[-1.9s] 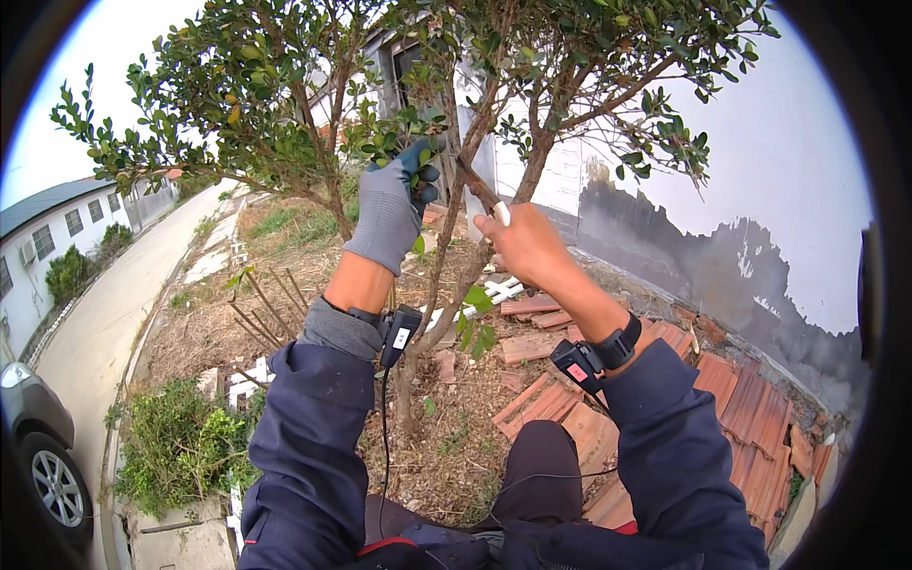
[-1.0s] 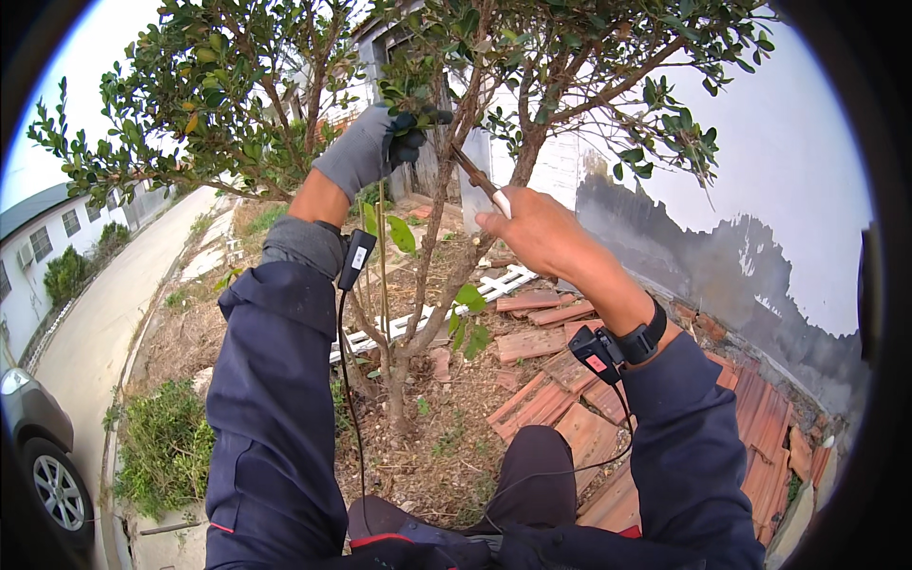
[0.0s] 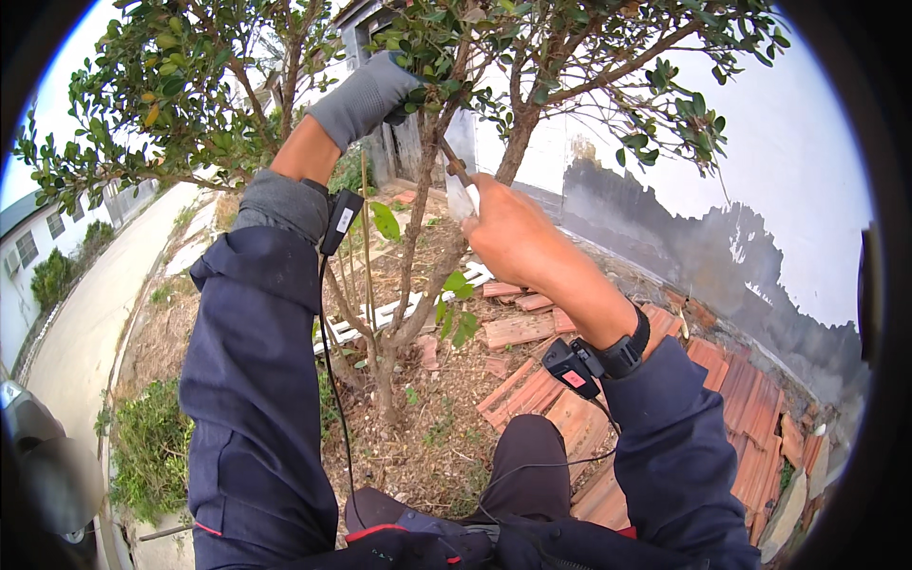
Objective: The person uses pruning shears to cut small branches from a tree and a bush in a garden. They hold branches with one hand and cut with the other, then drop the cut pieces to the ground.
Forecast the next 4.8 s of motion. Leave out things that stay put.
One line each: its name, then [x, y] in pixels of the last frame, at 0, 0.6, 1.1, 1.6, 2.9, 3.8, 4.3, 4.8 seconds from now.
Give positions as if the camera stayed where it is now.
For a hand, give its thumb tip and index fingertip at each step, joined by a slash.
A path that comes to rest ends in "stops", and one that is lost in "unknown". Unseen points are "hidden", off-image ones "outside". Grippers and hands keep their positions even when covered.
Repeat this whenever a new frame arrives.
white-handled pruning shears: [457, 174] [466, 172] [452, 228] [382, 234] [425, 314] [457, 438] [453, 448] [454, 449]
bunch of leafy branch cuttings: [423, 47] [428, 46] [387, 48] [396, 52] [308, 146] [245, 484] [86, 388] hidden
left hand: [430, 85]/[420, 91] [432, 70]/[429, 87] [392, 78]/[398, 93] [401, 86]/[402, 105] [339, 212]/[342, 218] [285, 535]/[289, 537] [104, 404]/[98, 411] [237, 410]/[229, 414]
right hand: [484, 222]/[485, 200] [485, 211]/[490, 193] [439, 247]/[446, 268] [377, 204]/[375, 217] [409, 324]/[414, 337] [443, 429]/[442, 433] [441, 439]/[442, 451] [443, 437]/[439, 446]

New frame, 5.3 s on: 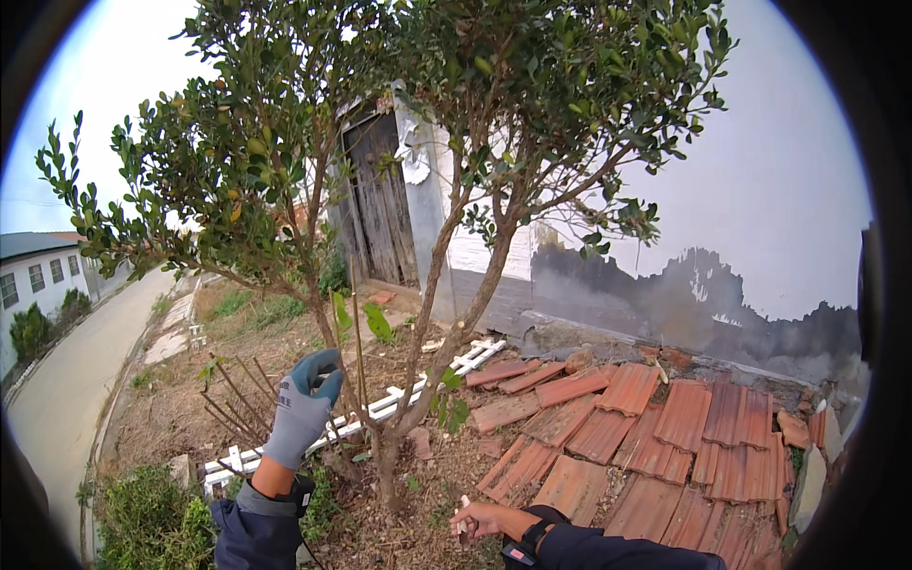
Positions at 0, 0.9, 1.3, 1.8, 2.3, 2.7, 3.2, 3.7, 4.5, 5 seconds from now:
white-handled pruning shears: [463, 519] [367, 359] [325, 336] [317, 338] [330, 329] [320, 320] [324, 315] [347, 319] [324, 322] [335, 329]
thin leafy twig: hidden hidden [227, 241] [213, 241] [199, 243] [188, 252] [189, 257] [217, 236] [240, 239] [201, 223]
left hand: [339, 375]/[336, 356] [304, 278]/[275, 258] [311, 244]/[287, 253] [290, 255]/[275, 258] [283, 259]/[270, 261] [271, 262]/[272, 270] [270, 264]/[271, 272] [288, 262]/[273, 266] [317, 261]/[298, 253] [261, 262]/[252, 257]
right hand: [452, 514]/[452, 521] [380, 389]/[359, 372] [333, 361]/[316, 351] [327, 362]/[312, 348] [329, 349]/[313, 344] [327, 345]/[313, 342] [321, 343]/[319, 347] [347, 345]/[353, 325] [331, 347]/[341, 314] [340, 359]/[342, 359]

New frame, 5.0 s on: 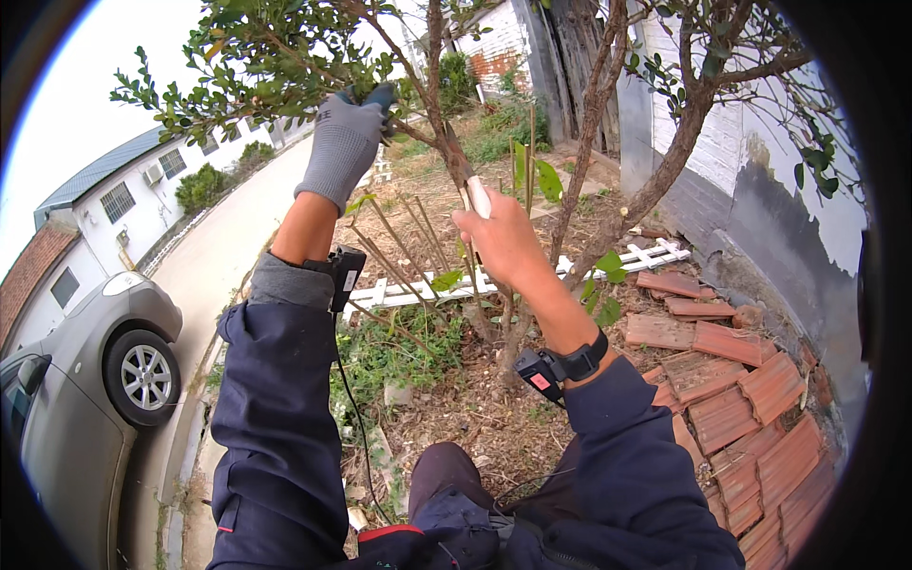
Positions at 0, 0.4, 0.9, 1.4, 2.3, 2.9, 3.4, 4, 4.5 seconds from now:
white-handled pruning shears: [466, 180] [457, 169] [468, 156] [505, 192] [577, 414] [572, 412] [567, 403] [666, 257] [662, 414]
thin leafy twig: [302, 74] [342, 81] hidden hidden [391, 353] [228, 297] hidden hidden hidden
left hand: [378, 103]/[374, 98] [412, 118]/[400, 106] [419, 112]/[409, 96] [413, 125]/[403, 106] [431, 370]/[430, 356] [281, 310]/[270, 317] [488, 171]/[493, 176] [493, 169]/[496, 175] [476, 180]/[487, 183]
right hand: [462, 215]/[471, 215] [446, 204]/[447, 208] [446, 179]/[465, 181] [494, 211]/[498, 213] [574, 402]/[571, 406] [565, 410]/[565, 412] [552, 406]/[554, 410] [646, 261]/[646, 273] [667, 396]/[660, 401]

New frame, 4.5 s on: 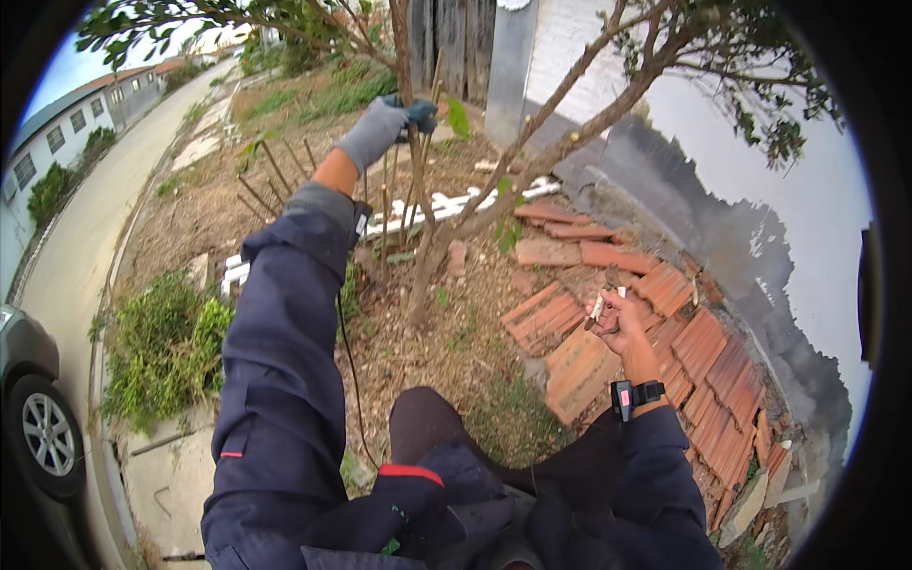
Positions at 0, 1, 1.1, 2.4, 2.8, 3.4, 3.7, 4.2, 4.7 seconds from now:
white-handled pruning shears: [604, 305] [576, 343] [577, 343] [633, 118] [633, 119] [633, 118] [623, 123] [617, 118] [614, 120]
left hand: [424, 103]/[431, 107] [407, 89]/[413, 91] [408, 88]/[412, 91] [434, 103]/[434, 109] [446, 103]/[444, 113] [439, 105]/[437, 111] [423, 108]/[422, 113] [407, 108]/[407, 114] [414, 100]/[414, 107]
right hand: [605, 289]/[599, 295] [576, 338]/[573, 343] [575, 338]/[572, 344] [619, 95]/[620, 113] [622, 97]/[622, 112] [619, 99]/[617, 110] [613, 103]/[609, 110] [608, 100]/[604, 103] [609, 96]/[605, 100]

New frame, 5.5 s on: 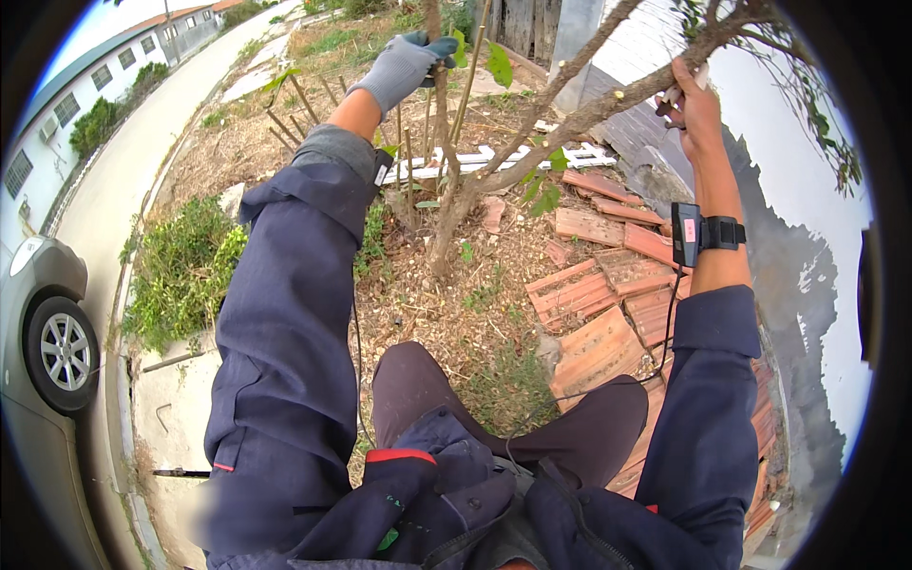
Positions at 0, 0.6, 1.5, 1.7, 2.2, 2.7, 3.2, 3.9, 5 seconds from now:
white-handled pruning shears: [683, 93] [696, 100] [710, 94] [709, 99] [693, 101] [680, 98] [676, 95] [684, 103] [523, 403]
left hand: [452, 43]/[451, 52] [405, 143]/[415, 141] [504, 283]/[515, 275] [505, 288]/[515, 280] [499, 294]/[511, 285] [500, 287]/[509, 281] [490, 152]/[494, 144] [581, 149]/[546, 92] [152, 493]/[180, 487]
right hand: [675, 61]/[672, 77] [697, 65]/[691, 75] [714, 67]/[705, 70] [712, 67]/[704, 71] [697, 65]/[688, 78] [681, 66]/[677, 85] [670, 64]/[664, 75] [664, 86]/[669, 91] [490, 401]/[472, 424]

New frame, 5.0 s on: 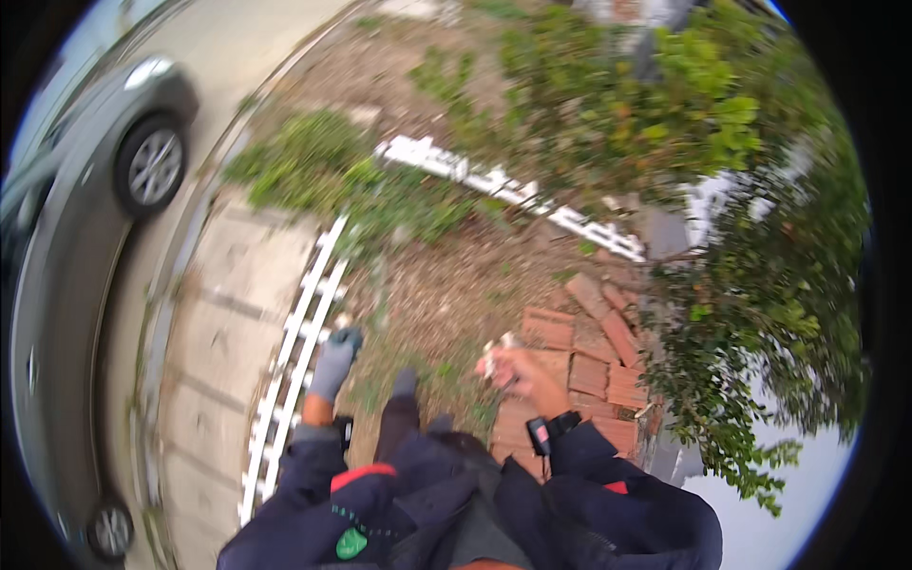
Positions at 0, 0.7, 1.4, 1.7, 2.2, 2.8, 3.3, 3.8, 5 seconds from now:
white-handled pruning shears: [497, 356] [425, 315] [326, 192] [274, 134] [285, 90] [210, 126] [151, 184] [126, 211] [125, 202]
left hand: [357, 336]/[362, 335] [203, 379]/[211, 372] [151, 243]/[161, 243] [173, 132]/[181, 136] [250, 89]/[269, 90] [194, 122]/[205, 129] [150, 170]/[157, 184] [123, 195]/[134, 206] [117, 208]/[129, 212]
right hand: [492, 352]/[485, 355] [429, 300]/[420, 304] [334, 188]/[331, 189] [270, 133]/[269, 137] [262, 100]/[275, 98] [198, 124]/[210, 132] [147, 173]/[154, 175] [123, 204]/[130, 205] [117, 190]/[129, 201]

